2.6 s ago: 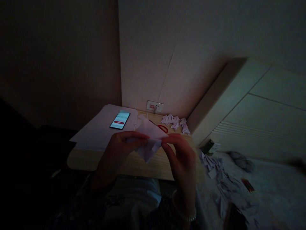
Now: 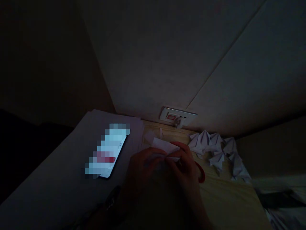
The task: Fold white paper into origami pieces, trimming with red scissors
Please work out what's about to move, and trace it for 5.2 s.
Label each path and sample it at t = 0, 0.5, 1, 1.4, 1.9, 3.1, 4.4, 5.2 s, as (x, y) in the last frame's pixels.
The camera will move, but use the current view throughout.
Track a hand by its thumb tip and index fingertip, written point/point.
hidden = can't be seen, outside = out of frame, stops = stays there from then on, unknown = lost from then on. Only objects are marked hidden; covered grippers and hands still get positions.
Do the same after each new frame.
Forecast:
white folded origami paper: (165, 150) (166, 154) (164, 153) (161, 155) (160, 155) (157, 158) (166, 159) (168, 153)
left hand: (161, 157)/(167, 155) (158, 162)/(164, 160) (159, 162)/(164, 155) (157, 160)/(159, 150) (159, 160)/(158, 149) (158, 155)/(154, 157) (164, 170)/(155, 134) (154, 165)/(166, 158)
right hand: (168, 158)/(168, 161) (166, 163)/(168, 169) (169, 161)/(170, 169) (169, 160)/(170, 164) (170, 159)/(173, 163) (172, 160)/(173, 162) (174, 161)/(181, 154) (171, 162)/(173, 164)

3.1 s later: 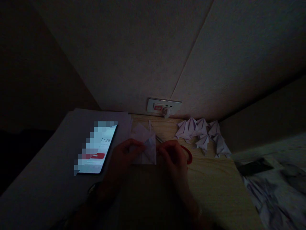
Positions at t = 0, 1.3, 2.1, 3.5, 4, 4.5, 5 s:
white folded origami paper: (145, 148) (155, 148) (156, 142) (158, 140) (157, 140) (158, 140) (152, 145)
left hand: (146, 146)/(143, 148) (152, 158)/(142, 126) (143, 155)/(154, 147) (145, 151)/(146, 155) (148, 152)/(149, 155) (152, 155)/(145, 140) (153, 155)/(151, 152)
right hand: (160, 148)/(161, 150) (162, 149)/(169, 142) (159, 150)/(161, 152) (162, 148)/(165, 153) (159, 149)/(162, 155) (161, 148)/(165, 153) (156, 152)/(160, 157)

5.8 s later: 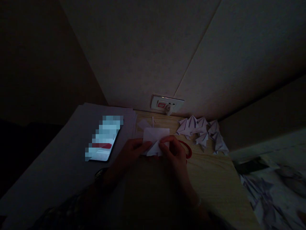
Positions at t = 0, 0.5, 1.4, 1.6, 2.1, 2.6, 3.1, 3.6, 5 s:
white folded origami paper: (155, 141) (154, 141) (158, 141) (157, 140) (159, 143) (159, 148) (158, 148) (152, 146) (147, 143)
left hand: (154, 142)/(151, 152) (154, 144)/(154, 142) (153, 144)/(148, 137) (150, 142)/(145, 130) (153, 146)/(155, 140) (157, 154)/(159, 143) (156, 152)/(155, 149) (146, 150)/(145, 141) (147, 142)/(147, 139)
right hand: (160, 144)/(162, 144) (163, 143)/(159, 142) (166, 142)/(170, 131) (163, 144)/(168, 133) (164, 144)/(167, 129) (171, 142)/(169, 143) (169, 140)/(170, 152) (166, 150)/(161, 146) (158, 145)/(157, 147)

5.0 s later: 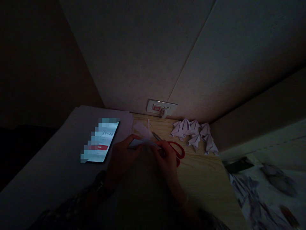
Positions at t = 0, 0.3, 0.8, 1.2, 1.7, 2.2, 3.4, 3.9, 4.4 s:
white folded origami paper: (142, 144) (144, 144) (139, 142) (144, 141) (147, 144) (148, 144) (149, 149) (151, 151) (151, 149)
left hand: (143, 144)/(142, 141) (144, 142)/(141, 140) (143, 139)/(140, 144) (146, 142)/(143, 144) (145, 141)/(141, 140) (146, 141)/(142, 137) (142, 150)/(150, 148) (142, 152)/(151, 147) (144, 145)/(143, 139)
right hand: (153, 146)/(152, 148) (150, 148)/(148, 148) (149, 151)/(144, 147) (154, 148)/(153, 149) (160, 143)/(158, 145) (158, 144)/(159, 147) (163, 148)/(154, 148) (165, 153)/(154, 148) (162, 152)/(154, 148)

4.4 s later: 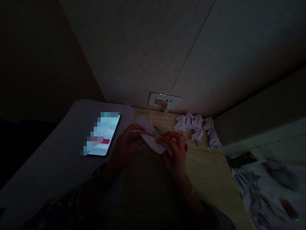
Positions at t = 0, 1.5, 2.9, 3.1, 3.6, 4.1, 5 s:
white folded origami paper: (153, 142) (153, 147) (148, 143) (146, 144) (150, 146) stops
left hand: (147, 138)/(145, 132) (153, 147)/(154, 144) (150, 148)/(152, 137) (151, 144)/(151, 137) (149, 143)/(153, 139) (150, 143)/(152, 146) (154, 146)/(155, 146)
right hand: (164, 146)/(157, 142) (161, 143)/(153, 140) (164, 144)/(156, 140) (158, 148)/(152, 143) (154, 144)/(154, 146) (156, 142)/(155, 148) (156, 142)/(156, 149)

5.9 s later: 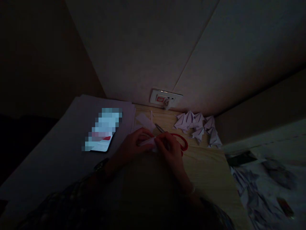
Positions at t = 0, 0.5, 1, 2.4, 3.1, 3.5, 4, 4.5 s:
white folded origami paper: (150, 143) (151, 141) (151, 135) (152, 138) (151, 137) (152, 136) (150, 134) (149, 133)
left hand: (155, 145)/(153, 138) (154, 145)/(153, 137) (150, 137)/(148, 133) (151, 140)/(148, 127) (150, 135)/(142, 140) (153, 140)/(149, 138) (153, 137)/(147, 138) (147, 134)/(146, 140)
right hand: (156, 138)/(157, 143) (158, 137)/(158, 141) (155, 139)/(156, 145) (156, 138)/(161, 147) (159, 138)/(158, 141) (161, 137)/(159, 140) (156, 138)/(157, 144) (175, 143)/(176, 139)

